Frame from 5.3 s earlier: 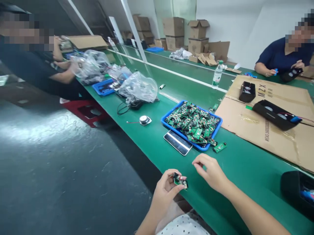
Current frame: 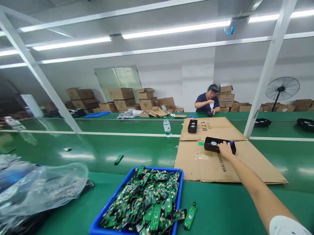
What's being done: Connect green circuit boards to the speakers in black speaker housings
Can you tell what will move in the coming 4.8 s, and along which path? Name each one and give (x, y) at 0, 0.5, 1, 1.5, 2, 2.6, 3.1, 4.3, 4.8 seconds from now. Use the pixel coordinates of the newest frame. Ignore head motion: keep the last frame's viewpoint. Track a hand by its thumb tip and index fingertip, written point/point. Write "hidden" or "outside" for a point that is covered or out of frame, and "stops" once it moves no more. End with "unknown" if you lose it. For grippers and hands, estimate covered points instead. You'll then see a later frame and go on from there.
black speaker housing: (220, 146) (251, 204) (250, 200) stops
right hand: (217, 149)/(218, 145) (258, 221)/(254, 219) outside outside outside outside outside outside outside

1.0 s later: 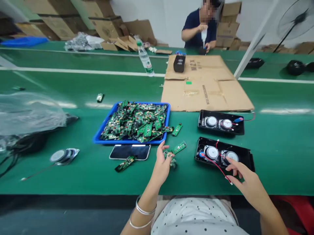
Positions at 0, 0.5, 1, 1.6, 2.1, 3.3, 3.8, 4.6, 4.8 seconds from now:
green circuit board: (170, 159) (182, 159) (182, 148) (185, 140) (187, 146) (192, 165) (202, 160) (213, 149) (213, 149)
left hand: (172, 154)/(167, 141) (180, 160)/(177, 152) (183, 149)/(179, 147) (183, 143)/(186, 137) (187, 150)/(190, 139) (197, 171)/(193, 161) (208, 165)/(201, 155) (216, 153)/(213, 141) (216, 153)/(212, 141)
right hand: (229, 173)/(223, 161) (216, 156)/(211, 156) (200, 143)/(198, 146) (197, 144)/(195, 148) (193, 147)/(190, 151) (231, 159)/(232, 159) (236, 156)/(235, 157) (226, 151)/(221, 152) (229, 151)/(225, 152)

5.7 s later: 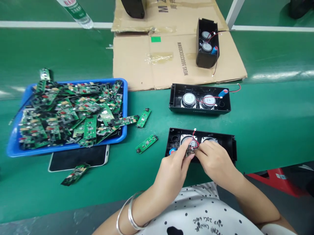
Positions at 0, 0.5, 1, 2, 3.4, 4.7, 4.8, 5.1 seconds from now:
black speaker housing: (202, 146) (202, 146) (202, 146) (202, 146) (201, 147) (283, 130) (292, 130) (277, 132)
black speaker housing: (200, 99) (200, 99) (200, 99) (200, 99) (200, 99) (199, 104) (196, 111) (193, 146)
green circuit board: (191, 148) (192, 153) (185, 152) (191, 146) (188, 148) (309, 123) (306, 126) (299, 131)
left hand: (190, 155)/(192, 140) (186, 157)/(196, 149) (188, 156)/(190, 147) (193, 150)/(192, 140) (191, 153)/(189, 146) (178, 109)/(175, 103) (174, 108)/(175, 101) (194, 112)/(194, 109)
right hand: (198, 151)/(196, 158) (196, 151)/(194, 152) (198, 139)/(195, 135) (207, 150)/(202, 151) (218, 144)/(217, 136) (286, 124)/(305, 123) (300, 125)/outside (217, 142)/(209, 141)

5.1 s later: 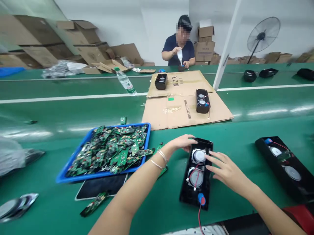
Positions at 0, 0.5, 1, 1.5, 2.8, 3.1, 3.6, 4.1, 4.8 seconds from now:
black speaker housing: (197, 172) (206, 171) (201, 175) stops
green circuit board: (163, 171) (159, 171) (136, 186) (120, 207) (133, 186) (135, 183) (144, 198) (178, 183) (186, 173)
left hand: (196, 143)/(196, 142) (161, 180)/(159, 171) (141, 190)/(142, 188) (130, 212)/(135, 198) (141, 196)/(144, 179) (136, 195)/(142, 183) (148, 202)/(150, 185) (183, 186)/(180, 186) (186, 180)/(187, 176)
right hand: (216, 168)/(209, 167) (208, 183)/(213, 187) (165, 193)/(157, 188) (147, 188)/(144, 191) (147, 186)/(147, 195) (150, 187)/(147, 196) (170, 181)/(166, 177) (195, 175)/(192, 178) (192, 174)/(190, 174)

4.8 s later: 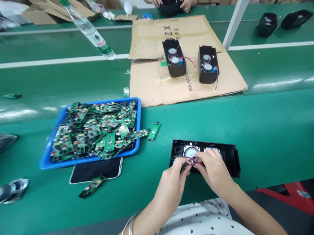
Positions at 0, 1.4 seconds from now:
left hand: (189, 167)/(190, 162) (190, 160)/(189, 152)
right hand: (196, 162)/(194, 160) (204, 162)/(200, 165)

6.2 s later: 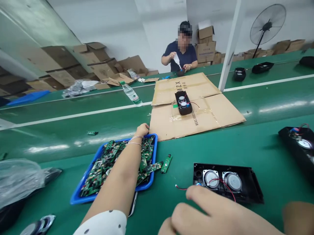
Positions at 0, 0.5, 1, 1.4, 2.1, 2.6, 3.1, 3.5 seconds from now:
green circuit board: (147, 128) (158, 142) (156, 191) (150, 213) (164, 199) (165, 199) (169, 198) (171, 206)
left hand: (152, 127)/(150, 125) (160, 149)/(159, 145) (157, 199)/(154, 194) (147, 214)/(157, 197) (165, 205)/(165, 193) (165, 205)/(166, 195) (160, 206)/(169, 200) (171, 216)/(170, 199)

